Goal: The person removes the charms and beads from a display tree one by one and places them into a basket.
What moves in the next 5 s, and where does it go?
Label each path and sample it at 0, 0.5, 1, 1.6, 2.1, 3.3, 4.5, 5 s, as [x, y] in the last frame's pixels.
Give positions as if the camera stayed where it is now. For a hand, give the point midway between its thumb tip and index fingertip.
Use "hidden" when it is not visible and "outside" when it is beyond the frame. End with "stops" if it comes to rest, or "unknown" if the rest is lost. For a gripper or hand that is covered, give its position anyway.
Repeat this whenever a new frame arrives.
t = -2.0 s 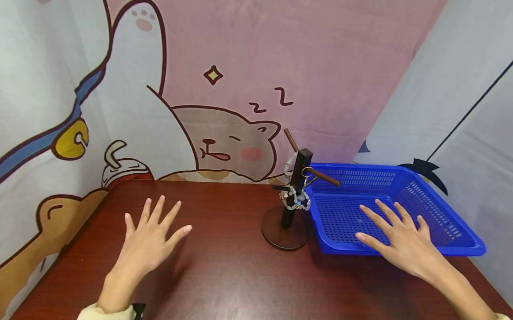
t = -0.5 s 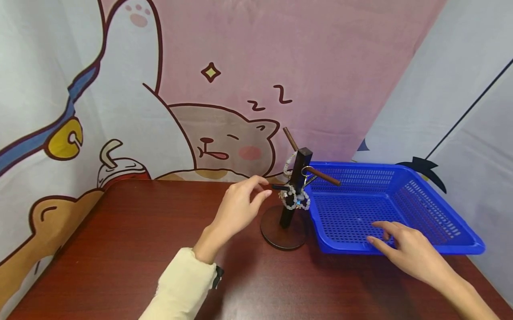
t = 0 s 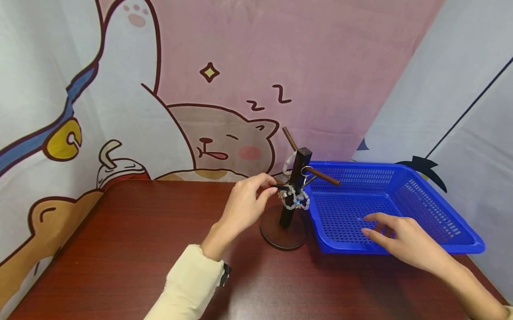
key ring with blue charm: [303, 187] [303, 187] [303, 187] [303, 187] [303, 187] [313, 188] [330, 198] [342, 204]
right hand: [368, 227] [345, 217] [331, 198] [325, 176] [321, 175] [335, 182] [350, 188] [362, 192]

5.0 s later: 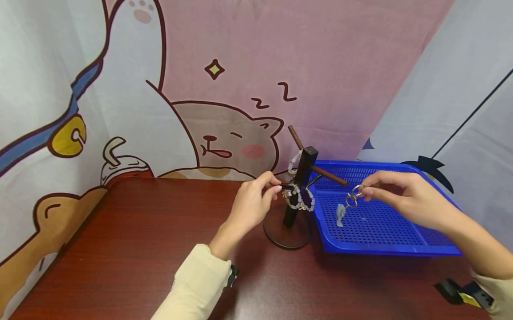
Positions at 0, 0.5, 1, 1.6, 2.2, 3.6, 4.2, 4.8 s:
key ring with blue charm: [349, 204] [352, 215] [347, 228] [336, 236] stops
left hand: [286, 187] [286, 187] [286, 187] [285, 187] [285, 187] [285, 187] [279, 181] [277, 172]
right hand: [369, 192] [373, 207] [364, 224] [363, 223] [354, 197] [332, 177] [338, 183] [339, 192]

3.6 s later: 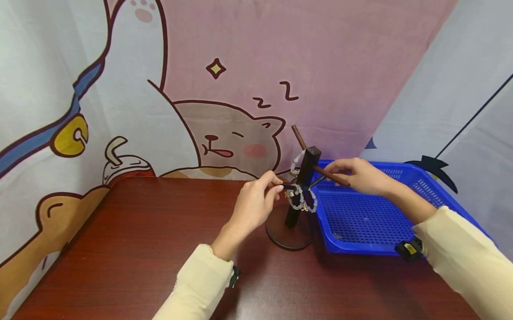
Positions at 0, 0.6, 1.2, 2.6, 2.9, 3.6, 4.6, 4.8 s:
left hand: [287, 187] [281, 181] [279, 172] [293, 184] [304, 192] [309, 191] [279, 169] [277, 167]
right hand: [334, 177] [340, 183] [341, 193] [339, 195] [339, 195] [341, 196] [330, 210] [326, 212]

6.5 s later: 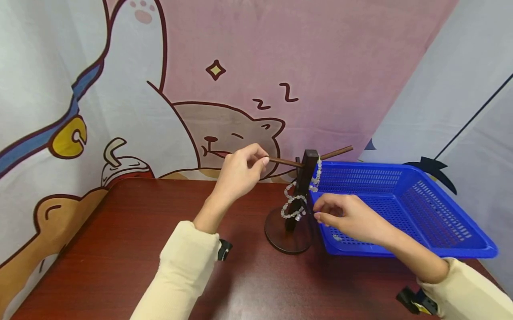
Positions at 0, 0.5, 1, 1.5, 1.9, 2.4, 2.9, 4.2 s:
pale bead bracelet with purple charm: [293, 208] [293, 208] [293, 208] [296, 208] [297, 209] [300, 211] [303, 217] [312, 223]
right hand: [321, 217] [314, 214] [315, 206] [314, 209] [314, 209] [315, 211] [320, 216] [331, 222]

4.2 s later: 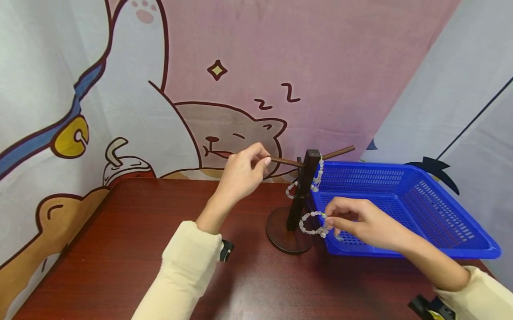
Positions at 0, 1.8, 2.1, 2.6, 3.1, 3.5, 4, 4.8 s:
pale bead bracelet with purple charm: [314, 223] [351, 232] [356, 241] stops
right hand: [333, 222] [369, 229] [368, 223] [363, 212] [348, 198] [335, 192] [323, 185] [326, 181]

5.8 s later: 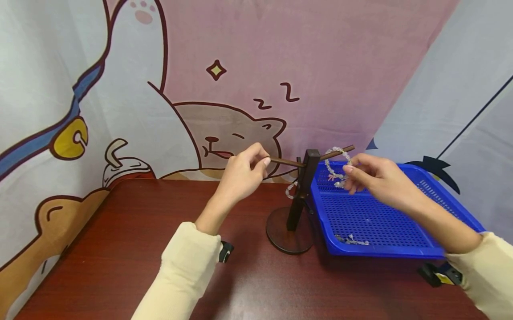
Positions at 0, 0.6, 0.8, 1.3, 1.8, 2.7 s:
pale bead bracelet with pink charm: [338, 167] [351, 164] [353, 163] [359, 167] [361, 177] hidden
right hand: [352, 173] [364, 170] [367, 169] [372, 171] [375, 180] unknown

